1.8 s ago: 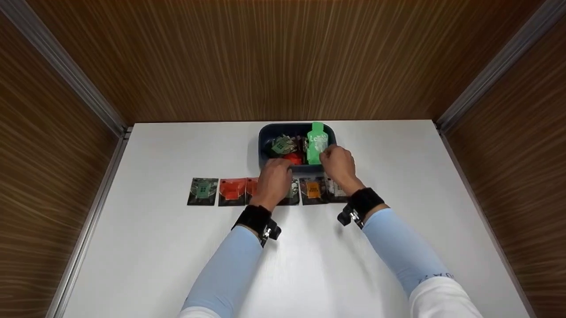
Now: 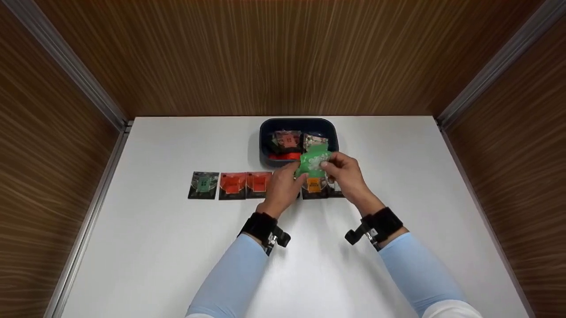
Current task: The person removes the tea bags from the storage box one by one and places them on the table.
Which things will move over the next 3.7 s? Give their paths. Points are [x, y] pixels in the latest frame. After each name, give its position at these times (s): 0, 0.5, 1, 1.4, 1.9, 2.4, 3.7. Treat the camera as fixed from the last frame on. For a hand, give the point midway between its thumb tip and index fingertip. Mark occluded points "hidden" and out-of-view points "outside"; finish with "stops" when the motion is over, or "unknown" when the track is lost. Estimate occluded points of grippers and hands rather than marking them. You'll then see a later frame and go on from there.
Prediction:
green bottle-shaped pouch: [314, 162] [316, 175] [355, 169] [372, 177] [367, 178] [367, 178] [367, 169]
left hand: [310, 166] [318, 186] [315, 197] [313, 203] [313, 204] [312, 204] [301, 156]
right hand: [326, 161] [329, 186] [365, 180] [385, 185] [382, 187] [382, 189] [326, 141]

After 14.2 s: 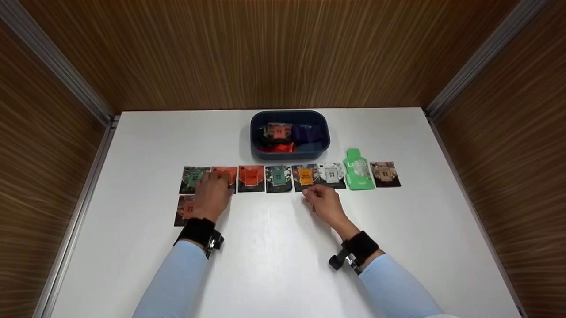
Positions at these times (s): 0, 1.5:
left hand: [237, 181] [287, 147]
right hand: [309, 191] [293, 138]

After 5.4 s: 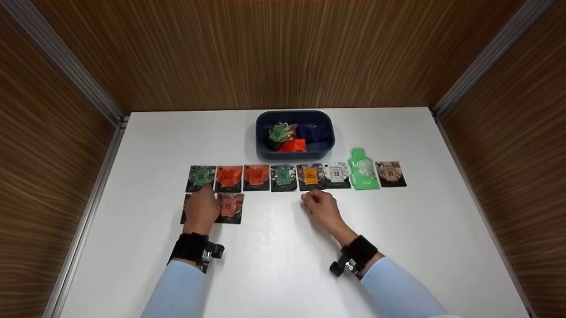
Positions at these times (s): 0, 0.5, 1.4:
left hand: [219, 194] [235, 198] [278, 145]
right hand: [308, 197] [308, 197] [305, 135]

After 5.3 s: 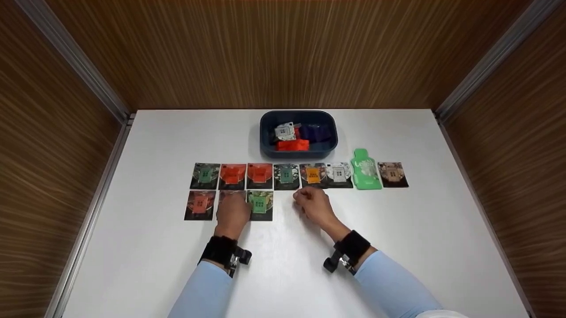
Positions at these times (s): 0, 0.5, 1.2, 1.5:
left hand: [253, 203] [263, 197] [287, 148] [293, 143]
right hand: [299, 194] [302, 189] [312, 148] [309, 137]

